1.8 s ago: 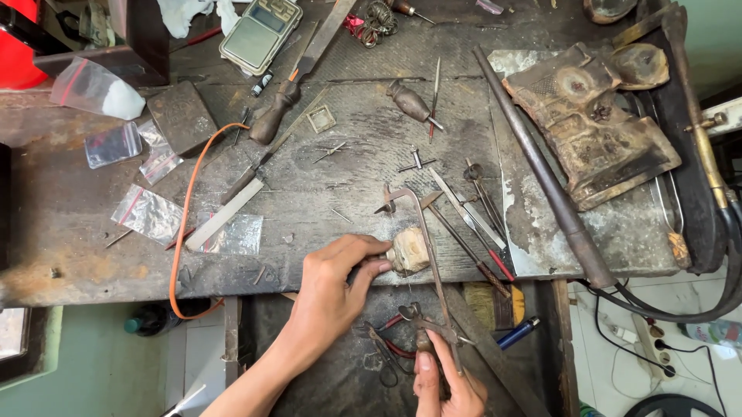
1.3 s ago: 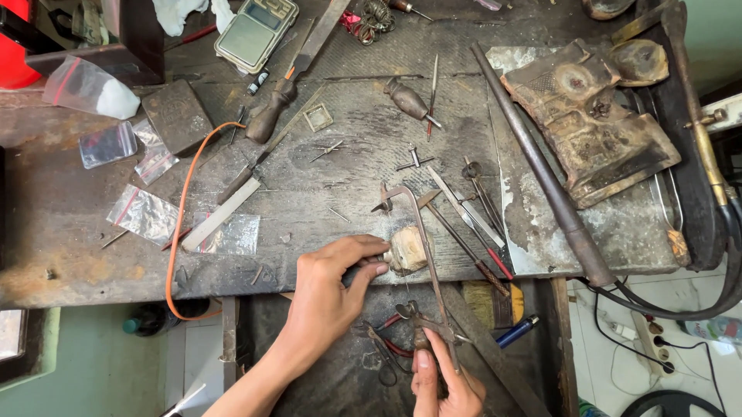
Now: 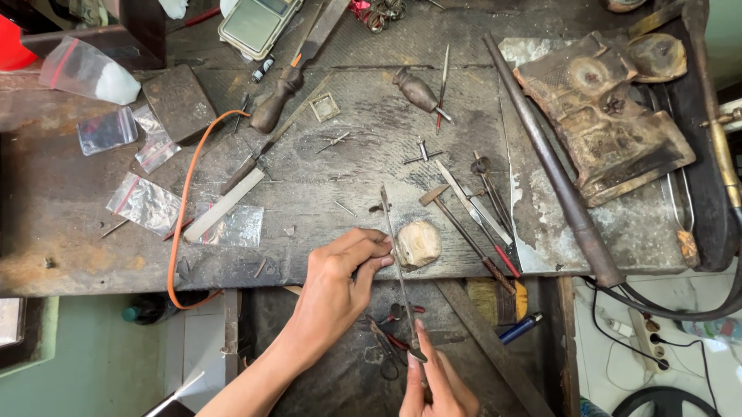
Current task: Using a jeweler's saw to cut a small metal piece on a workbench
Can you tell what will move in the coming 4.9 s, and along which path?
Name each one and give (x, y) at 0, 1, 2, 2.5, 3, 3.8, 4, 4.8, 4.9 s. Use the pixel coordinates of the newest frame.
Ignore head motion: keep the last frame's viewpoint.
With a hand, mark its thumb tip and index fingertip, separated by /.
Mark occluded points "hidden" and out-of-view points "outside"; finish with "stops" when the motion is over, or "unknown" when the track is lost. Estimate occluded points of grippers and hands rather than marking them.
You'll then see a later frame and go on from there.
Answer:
jeweler's saw: (405, 292) (413, 282) (422, 275) (424, 292) (421, 278) (425, 279) (424, 278) (431, 293) (424, 277)
left hand: (386, 257)/(393, 254) (384, 255)/(391, 256) (380, 253)/(384, 263) (383, 254)/(383, 264) (383, 254)/(380, 267) (380, 257)/(386, 257) (379, 257)/(384, 264) stops
right hand: (417, 352)/(414, 326) (417, 347)/(411, 330) (419, 339)/(418, 317) (426, 358)/(422, 337) (418, 339)/(419, 315) (429, 348)/(425, 324) (428, 350)/(426, 327) (442, 360)/(434, 343) (428, 343)/(425, 317)

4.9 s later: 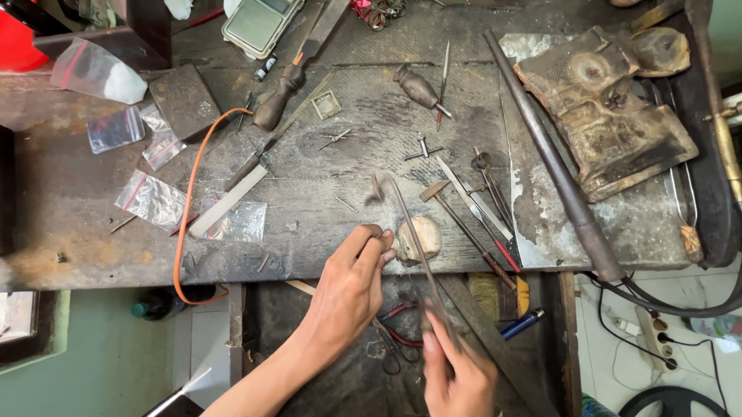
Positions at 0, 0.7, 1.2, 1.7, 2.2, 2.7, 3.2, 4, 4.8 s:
jeweler's saw: (427, 272) (426, 266) (437, 269) (435, 263) (434, 278) (433, 273) (432, 287) (433, 266) (431, 276)
left hand: (381, 249)/(384, 256) (383, 249)/(386, 252) (385, 251)/(392, 242) (386, 251)/(386, 249) (383, 249)/(385, 250) (389, 248)/(384, 252) (389, 248)/(387, 250) (388, 253)/(392, 239) (381, 253)/(389, 260)

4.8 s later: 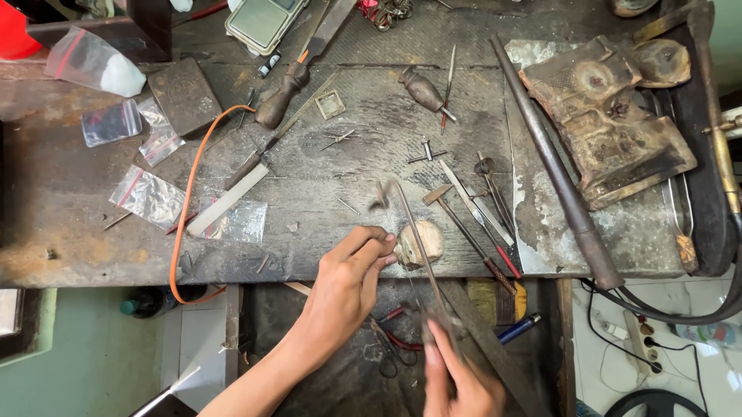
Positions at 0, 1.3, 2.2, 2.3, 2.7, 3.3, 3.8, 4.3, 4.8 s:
jeweler's saw: (431, 278) (439, 289) (432, 271) (432, 271) (438, 290) (429, 263) (440, 288) (428, 266) (440, 290)
right hand: (434, 345)/(429, 323) (444, 360)/(440, 338) (432, 335)/(431, 314) (430, 333)/(432, 311) (443, 356)/(437, 335) (427, 326)/(426, 303) (443, 355)/(440, 333) (426, 331)/(427, 308) (441, 355)/(436, 335)

